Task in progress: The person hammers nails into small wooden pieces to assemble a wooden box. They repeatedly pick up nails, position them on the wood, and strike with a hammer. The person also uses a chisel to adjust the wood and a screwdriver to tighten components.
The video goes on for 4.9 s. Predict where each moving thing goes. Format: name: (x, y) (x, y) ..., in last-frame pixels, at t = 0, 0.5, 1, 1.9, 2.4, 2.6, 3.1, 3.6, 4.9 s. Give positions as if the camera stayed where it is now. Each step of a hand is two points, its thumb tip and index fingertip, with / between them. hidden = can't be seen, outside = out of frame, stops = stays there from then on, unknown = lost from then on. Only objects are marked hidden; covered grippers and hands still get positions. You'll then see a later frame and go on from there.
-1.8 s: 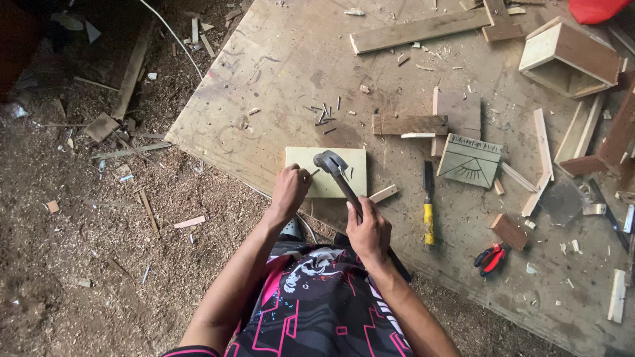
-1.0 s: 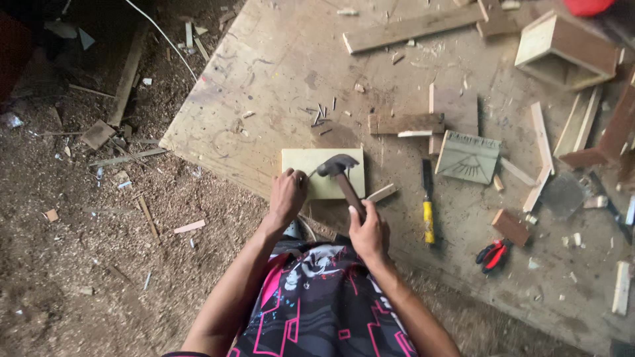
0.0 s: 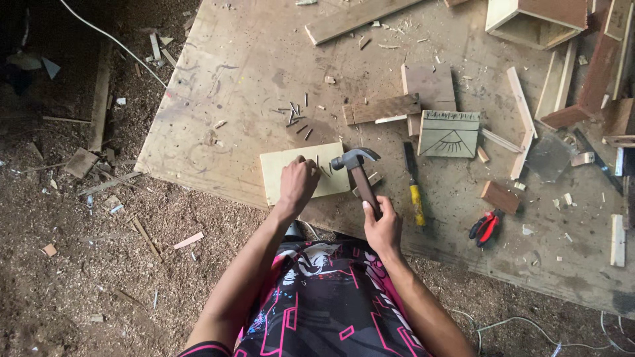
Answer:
claw hammer: (364, 189) (358, 188) (335, 191) (322, 194) (322, 193) stops
left hand: (318, 171)/(313, 169) (314, 167)/(310, 168) (281, 180)/(277, 176) (283, 179)/(279, 175) (281, 181)/(279, 177) (282, 178)/(280, 175) (282, 181)/(281, 179) stops
right hand: (365, 202)/(373, 199) (359, 201)/(367, 198) (338, 203)/(345, 197) (322, 201)/(328, 193) (323, 200)/(328, 193) (322, 201)/(328, 193) (323, 200)/(329, 192) (321, 198)/(327, 191) (318, 197)/(324, 189)

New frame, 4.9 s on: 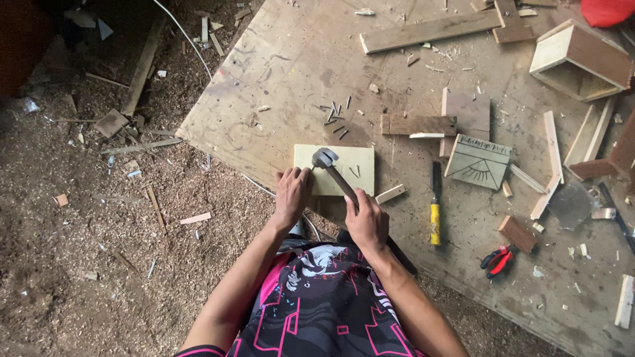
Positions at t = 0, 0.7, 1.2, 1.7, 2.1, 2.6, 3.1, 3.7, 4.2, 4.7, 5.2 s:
claw hammer: (347, 191) (383, 192) (391, 192) (386, 191) (367, 185) (355, 190) (354, 191) (349, 192) (349, 190) (346, 194) (350, 188)
small metal nail: (313, 169) (313, 168) (316, 154) (340, 147) (361, 141) stops
small metal nail: (353, 172) (353, 172) (353, 172) (349, 178) (331, 177) (306, 177) (311, 175) (310, 176) (309, 175) stops
left hand: (311, 176)/(308, 174) (300, 173)/(299, 165) (322, 161)/(322, 165) (346, 180)/(347, 180) (308, 180)/(310, 173) (307, 181)/(309, 175) (308, 179)/(308, 176) (309, 178)/(300, 155) (307, 180)/(306, 175) stops
right hand: (347, 198)/(354, 190) (382, 205)/(388, 202) (389, 209)/(396, 205) (387, 205)/(393, 201) (369, 202)/(374, 196) (357, 202)/(364, 194) (356, 201)/(364, 194) (351, 201)/(357, 192) (351, 200)/(357, 190) (348, 205)/(354, 196) (351, 198)/(358, 190)

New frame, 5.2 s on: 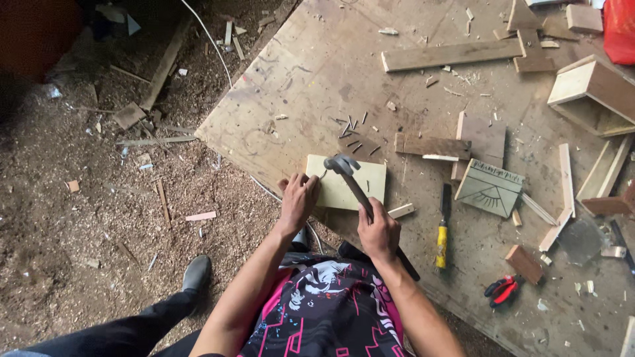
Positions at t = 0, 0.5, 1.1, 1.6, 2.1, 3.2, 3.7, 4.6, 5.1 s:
claw hammer: (360, 195) (357, 200) (364, 198) (393, 209) (405, 209) (370, 203) stops
small metal nail: (323, 175) (323, 176) (322, 174) (354, 144) (379, 142) stops
small metal nail: (367, 185) (367, 185) (367, 185) (366, 184) (365, 183) (327, 178) stops
left hand: (318, 184)/(316, 181) (318, 183)/(316, 180) (318, 181)/(316, 178) (349, 151)/(350, 152) (361, 185)/(365, 182) (320, 184)/(322, 182) (323, 184)/(323, 180) stops
right hand: (361, 206)/(368, 198) (358, 209)/(363, 202) (364, 211)/(370, 203) (390, 219)/(398, 216) (400, 224)/(410, 221) (368, 213)/(376, 206) (363, 213)/(373, 204) stops

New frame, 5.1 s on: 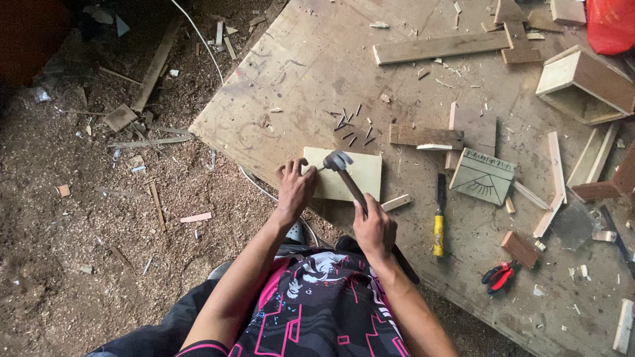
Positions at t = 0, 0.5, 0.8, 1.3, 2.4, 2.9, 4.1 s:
claw hammer: (356, 192) (361, 193) (359, 190) (378, 201) (383, 232) (391, 230) (375, 200)
small metal nail: (320, 170) (322, 169) (321, 168) (328, 154) hidden hidden hidden
left hand: (314, 176)/(315, 168) (311, 178)/(315, 169) (311, 177)/(314, 169) (326, 161)/(325, 159) (346, 145)/(345, 146) (351, 145)/(349, 140) (329, 180)/(330, 174)
right hand: (356, 204)/(362, 195) (360, 201)/(368, 192) (357, 197)/(363, 190) (376, 212)/(383, 208) (375, 236)/(386, 245) (384, 235)/(395, 242) (370, 208)/(382, 207)

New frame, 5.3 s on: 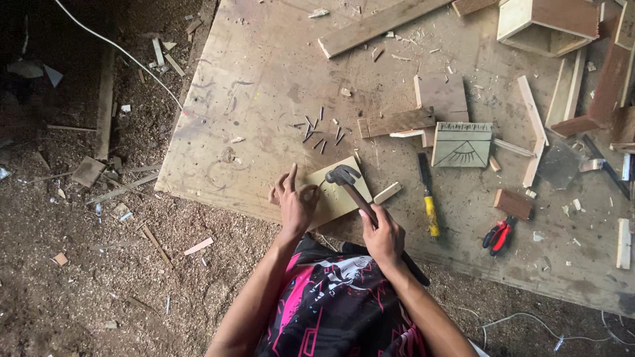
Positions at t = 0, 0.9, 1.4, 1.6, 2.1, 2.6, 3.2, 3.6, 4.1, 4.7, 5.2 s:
claw hammer: (362, 204) (359, 206) (358, 204) (362, 202) (360, 203) (355, 201) (372, 218) (387, 217) (400, 208) (425, 216) (464, 213)
pale rectangular wooden board: (330, 193) (330, 193) (330, 193) (330, 193) (330, 193) (330, 193) (330, 193) (330, 190) (343, 180) (324, 151) (324, 151)
small metal nail: (321, 183) (323, 188) (321, 185) (324, 185) (322, 185) (322, 185) (315, 144) hidden hidden hidden hidden
left hand: (318, 193)/(316, 188) (320, 194)/(318, 187) (323, 194)/(319, 189) (323, 195)/(319, 189) (322, 193)/(318, 188) (322, 191)/(318, 186) (318, 153)/(313, 143) (332, 220)/(321, 171) (359, 214)/(359, 198) (377, 184)/(379, 181) (392, 169)/(391, 171)
right hand: (362, 212)/(370, 206) (359, 212)/(366, 205) (357, 211)/(364, 204) (363, 211)/(371, 206) (361, 211)/(368, 206) (357, 210)/(364, 205) (373, 227)/(381, 220) (385, 227)/(394, 224) (398, 217)/(406, 215) (414, 217)/(413, 223) (474, 215)/(460, 224)

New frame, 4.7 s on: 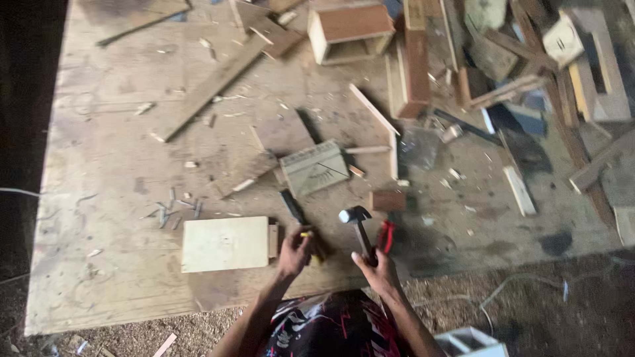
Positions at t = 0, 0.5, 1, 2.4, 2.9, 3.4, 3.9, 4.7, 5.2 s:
claw hammer: (366, 246) (392, 231) (397, 233) (577, 193) (580, 188) (577, 170) (584, 162) (544, 173) (497, 188)
long notched wooden slat: hidden (614, 106) (614, 106) (614, 106) (614, 106) (614, 106) outside (633, 128) (633, 128)
left hand: (310, 234)/(313, 229) (318, 214)/(322, 215) (338, 211)/(341, 216) (517, 172)/(513, 182) (585, 166)/(574, 164) (564, 145)/(563, 148) (569, 137)/(569, 142) (530, 180)/(523, 173) (398, 183)/(382, 190)
right hand: (354, 252)/(361, 256) (402, 230)/(394, 243) (390, 242)/(398, 248) (571, 204)/(578, 207) (569, 193)/(566, 196) (583, 140)/(575, 136) (591, 139)/(591, 139) (542, 179)/(535, 182) (493, 198)/(502, 202)

